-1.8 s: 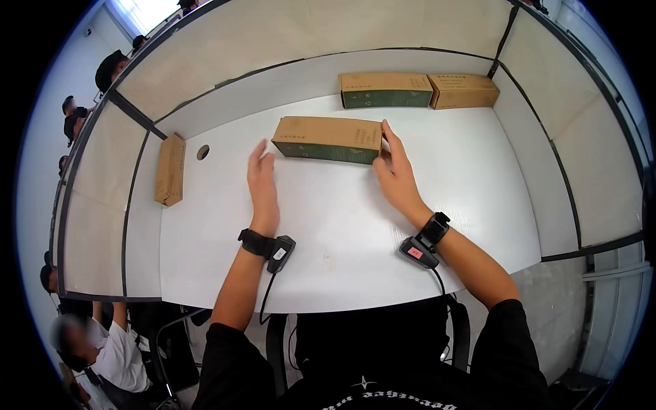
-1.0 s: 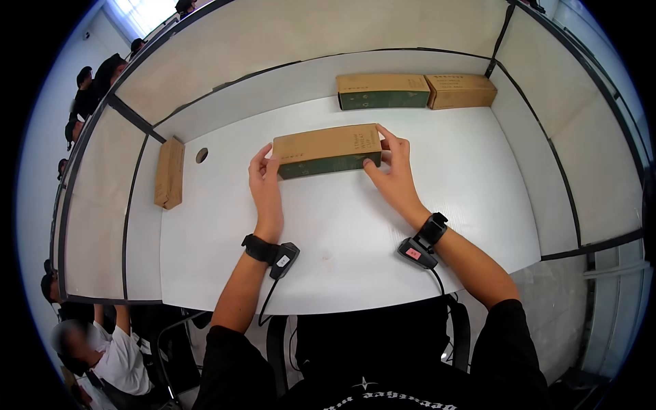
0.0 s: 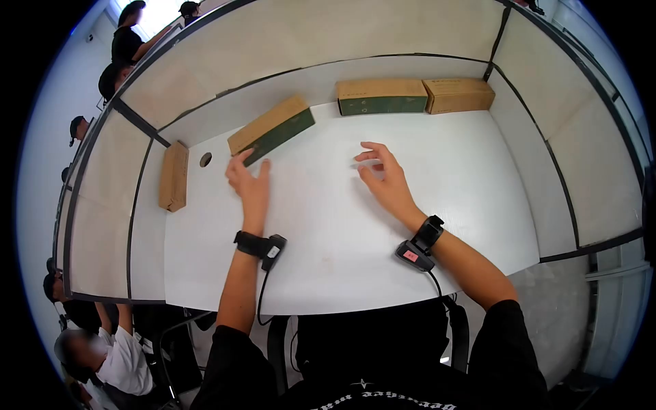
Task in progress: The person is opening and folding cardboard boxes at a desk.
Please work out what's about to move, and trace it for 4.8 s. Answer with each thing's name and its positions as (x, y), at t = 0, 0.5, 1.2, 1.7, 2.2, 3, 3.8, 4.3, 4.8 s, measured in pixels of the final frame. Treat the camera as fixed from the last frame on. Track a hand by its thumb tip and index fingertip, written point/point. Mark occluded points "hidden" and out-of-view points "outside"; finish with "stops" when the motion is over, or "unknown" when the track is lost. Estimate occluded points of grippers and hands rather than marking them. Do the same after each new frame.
brown and green cardboard box: (272, 130) (294, 112) stops
brown and green cardboard box with loose flaps: (173, 176) (173, 176) (250, 149) (368, 153) (372, 145) (375, 146) (328, 192) (335, 216) (335, 206)
left hand: (263, 162)/(252, 154) (252, 144)/(253, 137) (232, 193)/(254, 191) (341, 212)/(337, 188) (336, 204)/(340, 172) (323, 172)/(323, 163) (268, 164)/(289, 154) (276, 163)/(299, 162) (264, 163)/(300, 148)
right hand: (362, 169)/(363, 146) (361, 168)/(355, 161) (350, 176)/(345, 152) (369, 150)/(355, 147) (379, 144)/(366, 140) (373, 147)/(366, 140) (340, 191)/(335, 175) (346, 201)/(341, 214) (356, 176)/(340, 199)

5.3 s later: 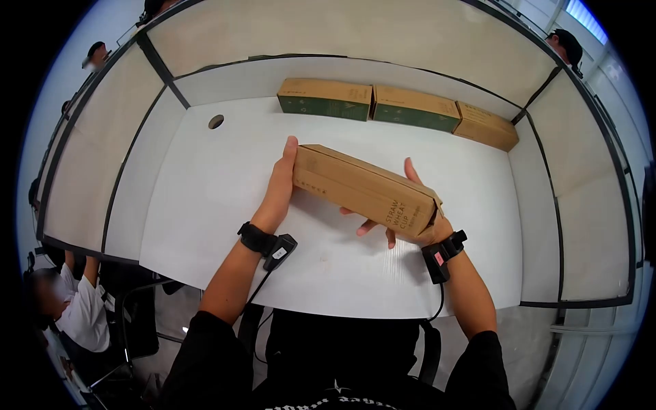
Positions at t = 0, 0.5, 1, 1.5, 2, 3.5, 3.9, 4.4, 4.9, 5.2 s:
brown and green cardboard box with loose flaps: (366, 191) (369, 189) (361, 197) (356, 207) (355, 205) (351, 171) (343, 171) (342, 166) (362, 150) (362, 152)
left hand: (290, 139)/(317, 156) (297, 140)/(315, 157) (326, 163)/(323, 149) (311, 151)/(317, 158) (300, 155)/(311, 155) (341, 169)/(322, 143) (328, 160)/(321, 143) (320, 154)/(326, 139) (332, 169)/(322, 130) (341, 175)/(320, 126)
right hand: (411, 162)/(355, 179) (402, 163)/(352, 183) (369, 193)/(369, 164) (374, 204)/(355, 182) (374, 204)/(356, 182) (358, 199)/(355, 170) (358, 195)/(356, 174) (365, 189)/(360, 167) (406, 170)/(374, 153) (391, 183)/(377, 151)

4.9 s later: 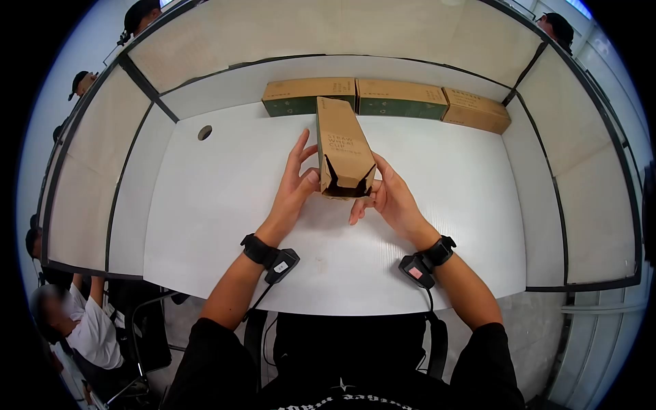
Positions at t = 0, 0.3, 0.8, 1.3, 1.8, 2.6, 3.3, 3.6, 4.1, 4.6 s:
brown and green cardboard box with loose flaps: (344, 148) (344, 150) (342, 155) (335, 153) (355, 155) (330, 166) (325, 156) (332, 157) stops
left hand: (315, 170)/(304, 132) (324, 176)/(300, 128) (332, 194)/(309, 130) (317, 194)/(305, 129) (327, 192)/(322, 143) (303, 163)/(312, 167) (308, 161)/(286, 142) (308, 159)/(299, 143) (317, 167)/(298, 145) (305, 163)/(324, 141)
right hand: (390, 165)/(358, 149) (375, 179)/(361, 148) (353, 198)/(359, 147) (350, 216)/(356, 149) (366, 186)/(374, 144) (346, 202)/(360, 154) (363, 181)/(362, 155) (352, 191)/(353, 157) (354, 189)/(355, 155) (356, 187)/(360, 151)

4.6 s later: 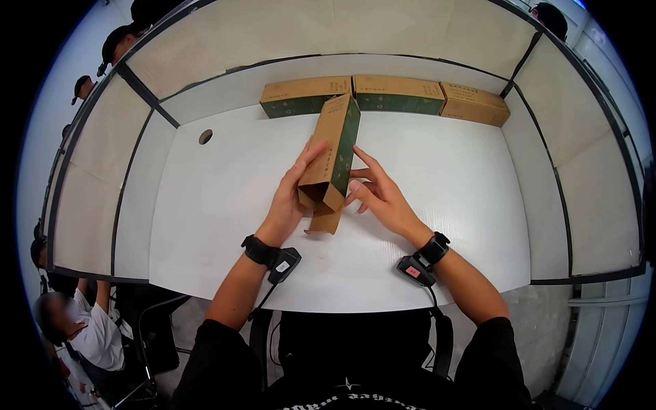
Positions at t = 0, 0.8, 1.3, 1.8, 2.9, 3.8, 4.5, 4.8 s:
brown and green cardboard box with loose flaps: (331, 156) (340, 149) (343, 143) (348, 143) (343, 136) stops
left hand: (302, 161)/(321, 140) (340, 193)/(330, 146) (326, 176)/(327, 155) (325, 184)/(338, 165) (321, 174)/(325, 157) (328, 178)/(321, 155) (320, 169)/(319, 155) (332, 180)/(326, 148)
right hand: (354, 184)/(357, 149) (347, 190)/(366, 141) (349, 188)/(364, 145) (354, 184)/(371, 136) (355, 182)/(364, 141) (347, 194)/(360, 144) (348, 193)/(364, 142) (347, 195)/(356, 147)

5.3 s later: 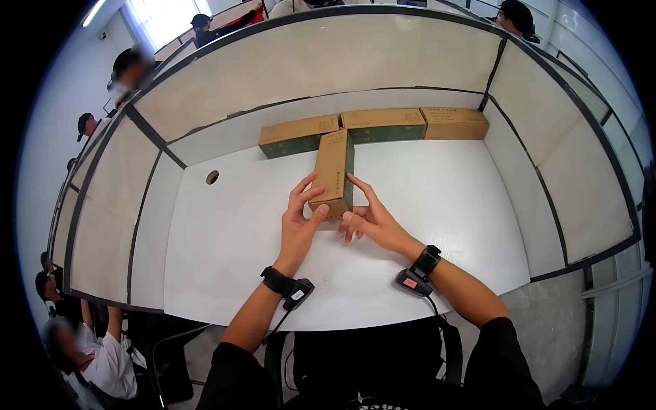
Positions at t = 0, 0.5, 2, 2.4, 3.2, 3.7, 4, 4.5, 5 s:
brown and green cardboard box with loose flaps: (331, 173) (333, 173) (330, 174) (325, 180) (332, 181) (325, 180) (324, 184) stops
left hand: (326, 208)/(321, 184) (313, 200)/(321, 187) (341, 219)/(331, 186) (290, 191)/(258, 170) (320, 205)/(288, 181) (276, 188)/(275, 177) (276, 190)/(272, 180) (277, 191)/(264, 179) (274, 194)/(264, 181)
right hand: (346, 215)/(351, 177) (348, 211)/(352, 177) (362, 193)/(361, 184) (383, 186)/(366, 168) (383, 169)/(379, 161) (391, 166)/(382, 150) (384, 175)/(384, 156) (385, 173)/(388, 173) (388, 167)/(382, 163)

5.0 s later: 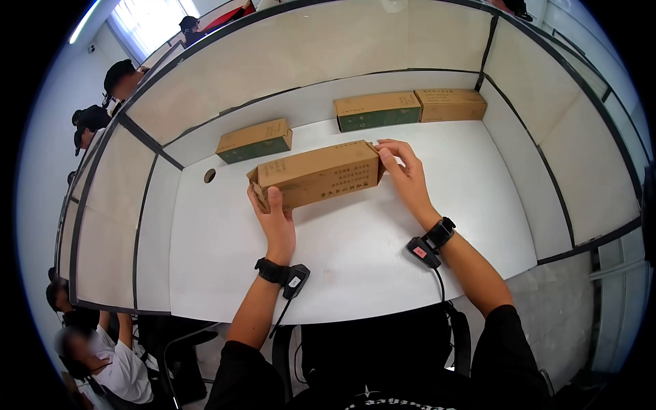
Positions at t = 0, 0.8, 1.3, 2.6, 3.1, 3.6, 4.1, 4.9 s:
brown and green cardboard box with loose flaps: (317, 175) (323, 187) (316, 181) (318, 184) (317, 180) (322, 180) (325, 183) (329, 185)
left hand: (269, 187)/(259, 175) (261, 180)/(284, 171) (250, 181)/(276, 173) (258, 176)/(285, 173) (257, 178)/(281, 171) (257, 182)/(280, 173) (260, 183)/(281, 173) (261, 184)/(283, 173)
right hand: (384, 151)/(377, 147) (375, 178)/(371, 155) (383, 164)/(371, 159) (389, 166)/(383, 166) (386, 161)/(380, 166) (381, 160)/(378, 158) (383, 165)/(371, 151) (393, 166)/(369, 148)

